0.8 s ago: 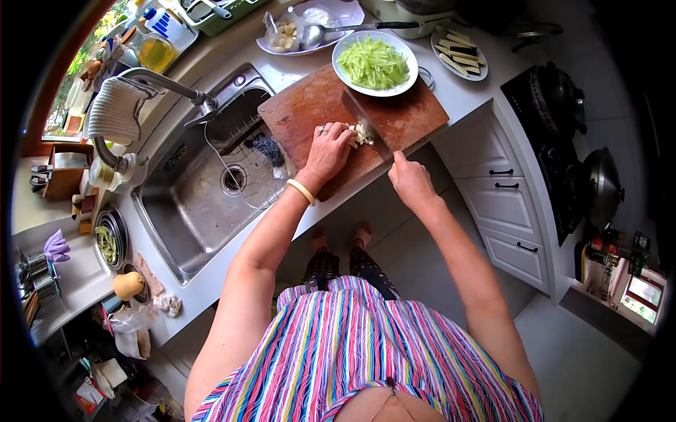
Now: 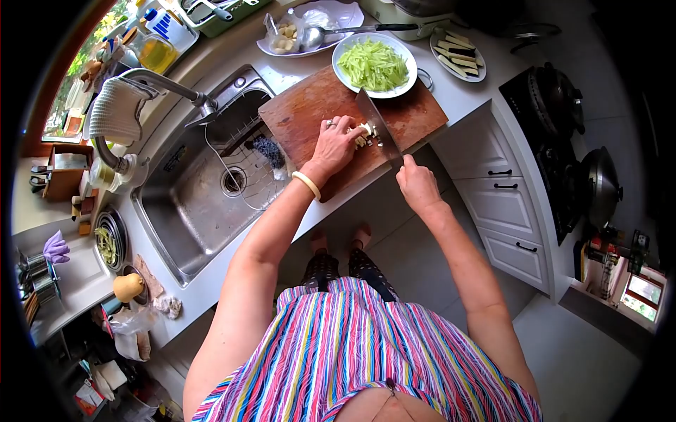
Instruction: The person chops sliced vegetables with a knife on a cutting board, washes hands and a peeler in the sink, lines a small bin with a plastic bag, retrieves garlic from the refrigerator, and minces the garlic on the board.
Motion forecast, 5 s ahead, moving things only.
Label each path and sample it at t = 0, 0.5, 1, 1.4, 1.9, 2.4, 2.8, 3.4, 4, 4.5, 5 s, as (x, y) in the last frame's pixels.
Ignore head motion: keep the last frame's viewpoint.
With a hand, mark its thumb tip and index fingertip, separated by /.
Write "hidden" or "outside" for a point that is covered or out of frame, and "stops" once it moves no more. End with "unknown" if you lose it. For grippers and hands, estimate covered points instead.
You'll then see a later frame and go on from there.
steel cleaver with black handle: (382, 133) (379, 131) (372, 131) (366, 133) (369, 132) (370, 141) (364, 140) (365, 132) (367, 133) (376, 134) (366, 156)
left hand: (353, 139)/(361, 133) (353, 142)/(359, 135) (341, 142)/(346, 134) (341, 146)/(343, 140) (349, 140)/(350, 137) (350, 143)/(350, 139) (349, 143)/(351, 139) (351, 146)/(349, 128) (355, 140)/(353, 132) (360, 142)/(356, 136) (296, 118)/(296, 110)
right hand: (401, 168)/(407, 167) (396, 166)/(402, 166) (393, 167)/(399, 166) (388, 171)/(394, 168) (391, 172)/(397, 170) (394, 177)/(399, 175) (387, 176)/(392, 174) (388, 169)/(394, 166) (383, 170)/(387, 172) (389, 174)/(391, 180) (417, 172)/(403, 157)

